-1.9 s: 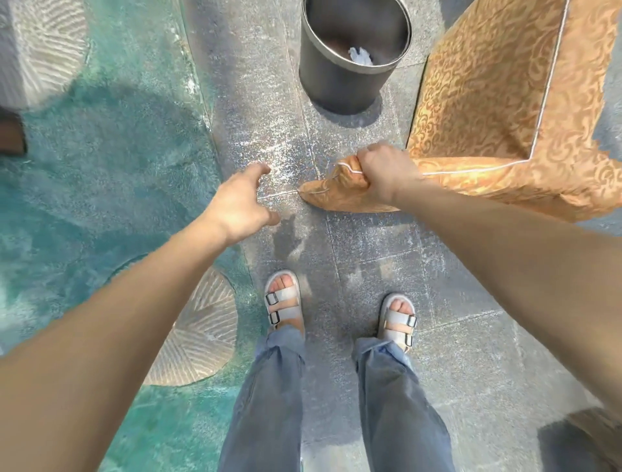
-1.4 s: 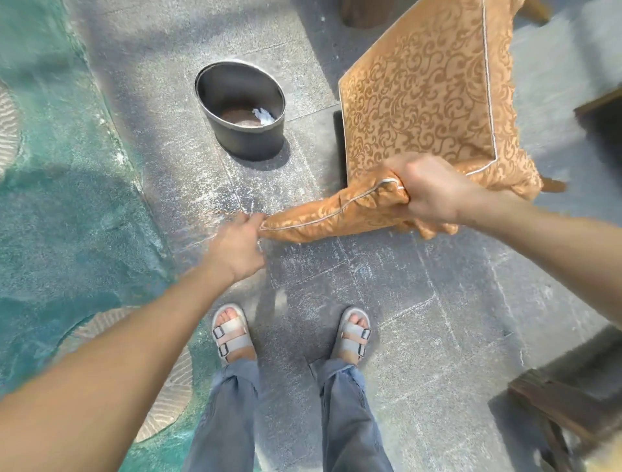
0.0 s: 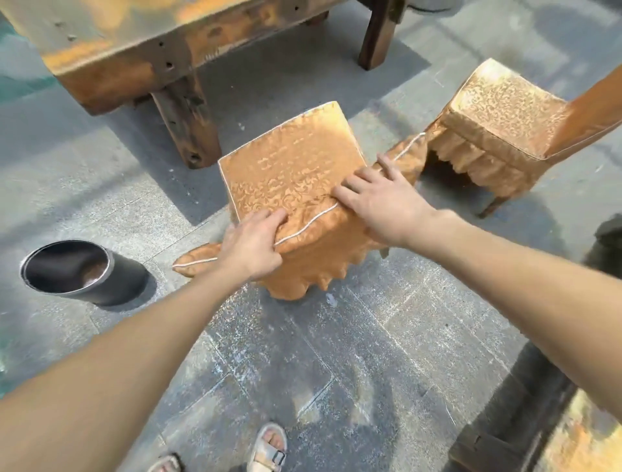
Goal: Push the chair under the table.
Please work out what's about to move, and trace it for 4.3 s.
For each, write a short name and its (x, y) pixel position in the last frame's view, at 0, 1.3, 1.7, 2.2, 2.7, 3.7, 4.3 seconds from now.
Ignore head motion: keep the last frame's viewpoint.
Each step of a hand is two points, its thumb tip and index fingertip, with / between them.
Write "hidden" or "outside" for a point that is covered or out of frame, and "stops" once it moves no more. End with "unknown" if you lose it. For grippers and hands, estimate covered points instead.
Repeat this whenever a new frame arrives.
chair with orange patterned cover: (301, 204) (388, 185) (393, 165) (373, 123) (341, 72) (335, 30) (314, 20)
left hand: (274, 258)/(283, 228) (358, 230)/(353, 199) (349, 203)/(351, 182) (331, 151)/(334, 132) (312, 95)/(314, 81) (322, 53)/(319, 38) (281, 26)/(277, 10)
right hand: (366, 211)/(341, 192) (471, 213)/(452, 192) (462, 176)/(441, 160) (429, 119)/(412, 106) (397, 68)/(383, 55) (381, 22)/(369, 7) outside

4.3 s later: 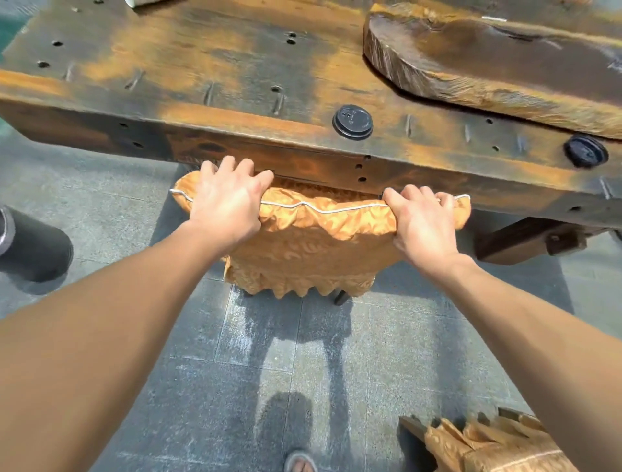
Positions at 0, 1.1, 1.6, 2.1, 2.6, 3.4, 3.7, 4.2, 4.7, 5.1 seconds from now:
chair with orange patterned cover: (311, 234) (302, 201) (308, 216) stops
chair with orange patterned cover: (491, 448) (491, 448) (491, 448) (491, 448) (491, 448) outside outside outside outside outside
left hand: (247, 212)/(256, 191) (265, 215)/(269, 148) outside/(495, 440) unknown
right hand: (405, 238)/(394, 209) (400, 222)/(390, 170) outside unknown

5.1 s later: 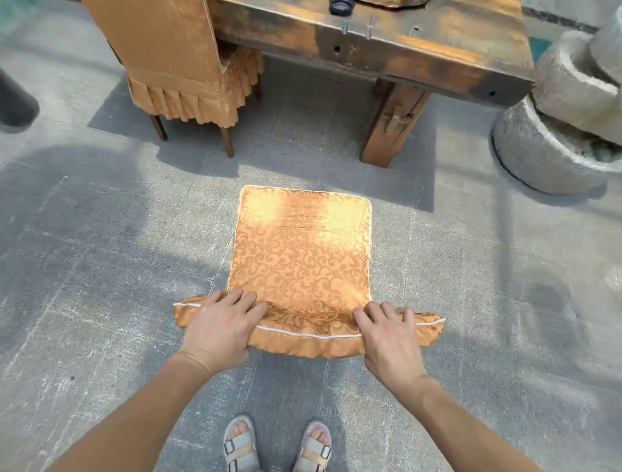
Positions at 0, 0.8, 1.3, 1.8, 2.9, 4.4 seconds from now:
chair with orange patterned cover: (303, 277) (302, 208) (303, 152) (310, 118) (322, 68) outside
left hand: (236, 348)/(253, 321) (244, 196)/(257, 185) (246, 111)/(263, 109) (262, 63)/(276, 62) (282, 16)/(292, 14) outside
right hand: (381, 353)/(362, 327) (363, 213)/(350, 197) (356, 138)/(345, 123) (359, 94)/(349, 79) (365, 44)/(360, 27) (474, 7)/(462, 16)

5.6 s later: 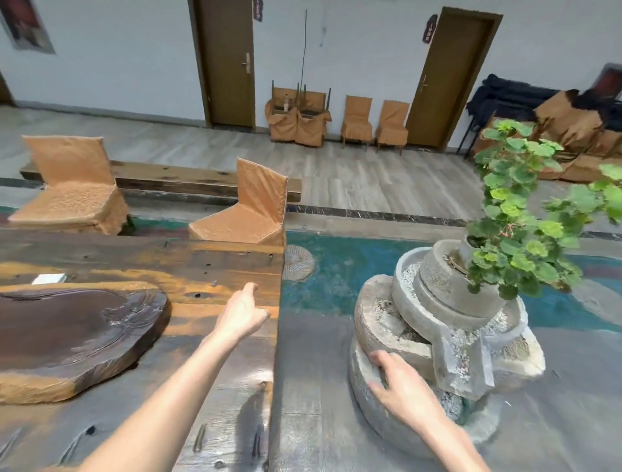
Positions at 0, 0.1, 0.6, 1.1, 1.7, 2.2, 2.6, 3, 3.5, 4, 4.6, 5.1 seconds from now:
left hand: (267, 313)/(255, 289) (271, 293)/(260, 271) (279, 218)/(267, 203) (297, 186)/(285, 179) (288, 169)/(280, 169) (285, 172)/(274, 175) (292, 170)/(278, 177) (284, 176)/(275, 178) (283, 180)/(275, 181) (280, 180)/(272, 183) (284, 178)/(277, 179) (271, 177)/(264, 176)
right hand: (370, 386)/(371, 360) (372, 353)/(370, 328) (344, 233)/(339, 219) (343, 184)/(337, 175) (320, 160)/(312, 154) (301, 150)/(288, 148) (294, 145)/(281, 144) (283, 148)/(270, 149) (263, 153)/(253, 157) (253, 165)/(248, 168) (256, 168)/(255, 172) (243, 166)/(241, 168)

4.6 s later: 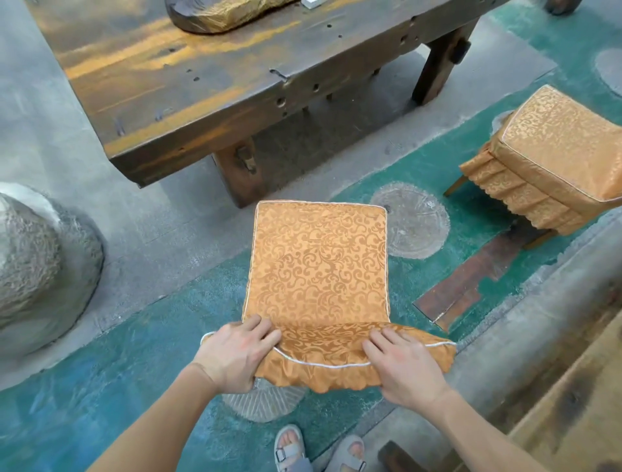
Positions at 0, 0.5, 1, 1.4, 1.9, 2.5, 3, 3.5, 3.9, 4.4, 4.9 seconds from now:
chair with orange patterned cover: (321, 297) (337, 283) (335, 236) (335, 207) (334, 175) (336, 154) (335, 155) (337, 152) (323, 136) (313, 138) (314, 135)
left hand: (246, 378)/(262, 350) (293, 354)/(305, 331) (296, 261)/(298, 245) (302, 220)/(309, 200) (320, 163)/(323, 145) (322, 123)/(323, 106) (322, 121)/(322, 105) (336, 121)/(336, 100) (313, 95)/(313, 73) (298, 92)/(298, 69) (297, 93)/(297, 71)
right hand: (392, 384)/(372, 356) (429, 350)/(412, 323) (406, 268)/(401, 249) (411, 209)/(404, 192) (410, 148)/(404, 129) (401, 108)/(394, 91) (403, 102)/(396, 87) (408, 87)/(397, 70) (381, 63)/(370, 47) (370, 65)/(358, 49) (367, 63)/(357, 49)

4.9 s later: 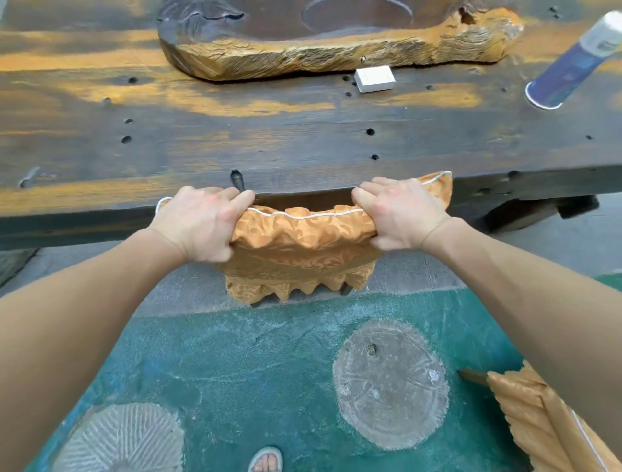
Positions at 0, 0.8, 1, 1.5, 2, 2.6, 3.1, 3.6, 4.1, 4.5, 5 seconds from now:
chair with orange patterned cover: (303, 243) (298, 276) (309, 216) stops
chair with orange patterned cover: (544, 423) (544, 423) (544, 423) (544, 423) (544, 423) (544, 423) (544, 423) outside outside outside outside
left hand: (226, 243)/(236, 212) (233, 291)/(226, 221) (265, 306)/(269, 269) outside unknown
right hand: (375, 237)/(370, 207) (415, 322)/(416, 245) (541, 383)/(544, 278) unknown

